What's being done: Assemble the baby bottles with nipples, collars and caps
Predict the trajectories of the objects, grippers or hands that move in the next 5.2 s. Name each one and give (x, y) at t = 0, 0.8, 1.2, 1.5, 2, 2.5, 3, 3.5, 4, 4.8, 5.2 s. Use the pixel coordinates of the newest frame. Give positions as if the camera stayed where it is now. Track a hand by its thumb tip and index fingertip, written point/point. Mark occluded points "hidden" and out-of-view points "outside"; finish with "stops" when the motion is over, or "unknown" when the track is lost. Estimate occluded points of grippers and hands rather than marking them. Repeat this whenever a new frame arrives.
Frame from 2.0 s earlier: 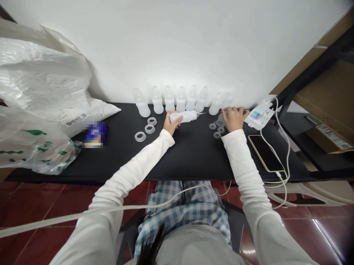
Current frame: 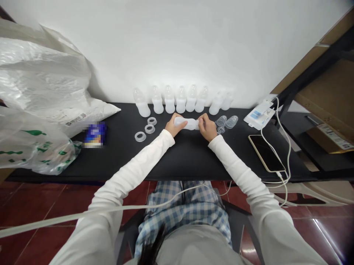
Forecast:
white baby bottle with nipple: (186, 124) (178, 113) (160, 106) (156, 105) (156, 109) stops
translucent collar ring: (152, 121) (152, 121) hidden hidden hidden (186, 127) (188, 124) (191, 125) (189, 126) (189, 126) (189, 129)
clear silicone nipple: hidden hidden hidden hidden hidden (208, 122) (193, 122) (193, 125) (189, 127) (189, 127) (189, 130)
clear dome cap: (200, 124) (188, 108) (158, 97) (155, 92) stops
right hand: (199, 119)/(198, 122) (201, 118)/(200, 120) (205, 122)/(207, 124) (207, 122)/(209, 124) (209, 124)/(209, 123) (211, 121)/(205, 118) (193, 121)/(192, 119) (192, 123)/(194, 121) (189, 124)/(189, 123) (189, 124)/(192, 125) (188, 126)/(193, 126)

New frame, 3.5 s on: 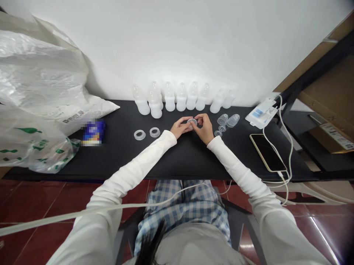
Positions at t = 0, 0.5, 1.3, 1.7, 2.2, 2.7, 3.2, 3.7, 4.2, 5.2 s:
white baby bottle body: (216, 105) (216, 105) (216, 105) (216, 105) (216, 105) (216, 105) (216, 105) (216, 105) (216, 105) (210, 112)
left hand: (193, 122)/(192, 118) (192, 122)/(187, 121) (193, 122)/(189, 123) (194, 123)/(189, 124) (192, 125)/(188, 123) (191, 124)/(188, 123) (191, 126)/(189, 121) (192, 122)/(188, 122) (193, 124)/(187, 124) (189, 121)/(184, 118)
right hand: (192, 121)/(194, 119) (189, 122)/(189, 122) (189, 123)/(193, 123) (188, 124)/(193, 124) (188, 124)/(192, 123) (188, 123)/(192, 123) (188, 125)/(192, 121) (190, 121)/(191, 121) (187, 125)/(190, 123) (212, 106)/(213, 103)

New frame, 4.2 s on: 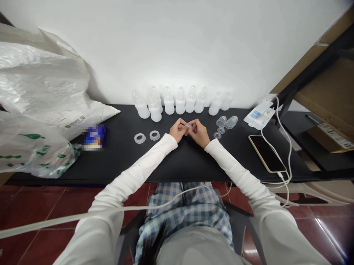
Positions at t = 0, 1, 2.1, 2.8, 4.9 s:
white baby bottle body: (215, 107) (209, 114) (191, 123) (191, 120) hidden
translucent collar ring: (188, 127) (187, 123) (192, 114) (199, 113) (195, 121)
clear silicone nipple: (188, 127) (187, 121) (192, 112) (204, 110) (200, 121)
left hand: (192, 127)/(186, 126) (188, 123)/(183, 120) (189, 126)/(185, 119) (191, 129)/(186, 119) unknown
right hand: (187, 128)/(189, 125) (210, 108)/(211, 105) (189, 120)/(193, 101) (201, 110)/(202, 107) (197, 121)/(197, 114)

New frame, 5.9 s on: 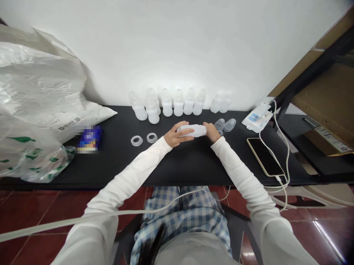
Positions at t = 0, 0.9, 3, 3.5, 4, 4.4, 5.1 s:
white baby bottle body: (191, 131) (190, 128) (189, 129) (191, 128) (183, 118) (170, 110) (167, 113)
translucent collar ring: (204, 130) (201, 128) (201, 129) (202, 127) (190, 114) (168, 102) (166, 102)
clear dome cap: (220, 124) (220, 124) (205, 129) (207, 126) (195, 111) (167, 96) (165, 96)
left hand: (184, 136)/(192, 138) (191, 134)/(190, 124) (188, 131)/(183, 122) (191, 133)/(188, 121) (183, 125)/(175, 118) (174, 117)/(165, 108) (167, 136)/(162, 132)
right hand: (200, 125)/(201, 130) (204, 121)/(199, 126) (204, 117)/(202, 125) (207, 118)/(209, 124) (207, 117)/(203, 117) (200, 127)/(202, 134) (214, 138)/(213, 137)

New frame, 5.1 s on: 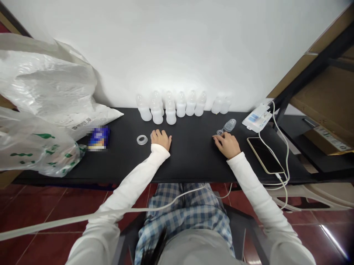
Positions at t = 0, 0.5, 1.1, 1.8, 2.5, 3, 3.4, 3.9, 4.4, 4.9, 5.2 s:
white baby bottle body: (217, 106) (217, 106) (217, 106) (217, 106) (217, 106) (217, 106) (217, 106) (217, 106) (217, 106) (217, 107) (208, 113)
translucent collar ring: hidden hidden (184, 125) (190, 126) (191, 126) (190, 128) (192, 124) (191, 126) (188, 125) (189, 122) (187, 119)
clear silicone nipple: hidden (200, 122) (192, 125) (193, 125) (192, 128) (190, 129) (191, 125) (191, 127) (188, 125) (188, 121) (187, 118)
left hand: (170, 136)/(165, 132) (190, 130)/(190, 124) (182, 117)/(184, 122) (190, 120)/(191, 121) (193, 125)/(190, 123) (190, 126)/(188, 124) (193, 125)/(188, 125) (192, 127)/(187, 126) (190, 123)/(183, 123) (191, 125)/(183, 122) (188, 119)/(181, 120)
right hand: (215, 138)/(214, 137) (199, 122)/(198, 121) (192, 122)/(194, 123) (190, 125)/(193, 124) (191, 123)/(191, 122) (189, 124)/(190, 124) (191, 122)/(194, 122) (190, 125)/(196, 125) (206, 104)/(207, 103) (220, 101)/(220, 98) (209, 106)/(210, 101)

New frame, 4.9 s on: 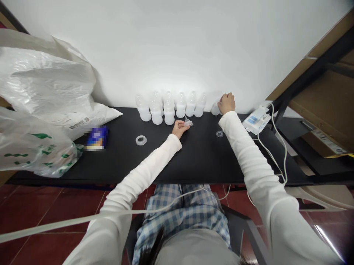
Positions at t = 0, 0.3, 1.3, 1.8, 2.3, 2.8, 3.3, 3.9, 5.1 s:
white baby bottle body: (216, 108) (208, 115) (194, 128) (192, 122) (182, 122) (182, 123) (183, 124) hidden (197, 135)
translucent collar ring: (189, 124) (187, 120) (193, 116) (203, 117) (194, 125) (194, 124) (195, 127) (199, 130) (206, 134)
clear silicone nipple: (188, 122) (187, 119) (192, 114) (208, 116) (199, 126) (198, 125) (200, 127) hidden hidden
left hand: (190, 126)/(182, 123) (188, 120)/(180, 121) (194, 128)/(183, 116) (194, 128)/(189, 116) (182, 118)/(174, 115) (177, 116)/(175, 119) (180, 117)/(177, 117) unknown
right hand: (219, 102)/(220, 99) (209, 108)/(210, 102) (189, 116)/(188, 111) (206, 116)/(206, 113) (196, 129)/(197, 122) (196, 129)/(197, 128) (198, 126)/(197, 122) (201, 123)/(199, 128) (201, 129)/(201, 134)

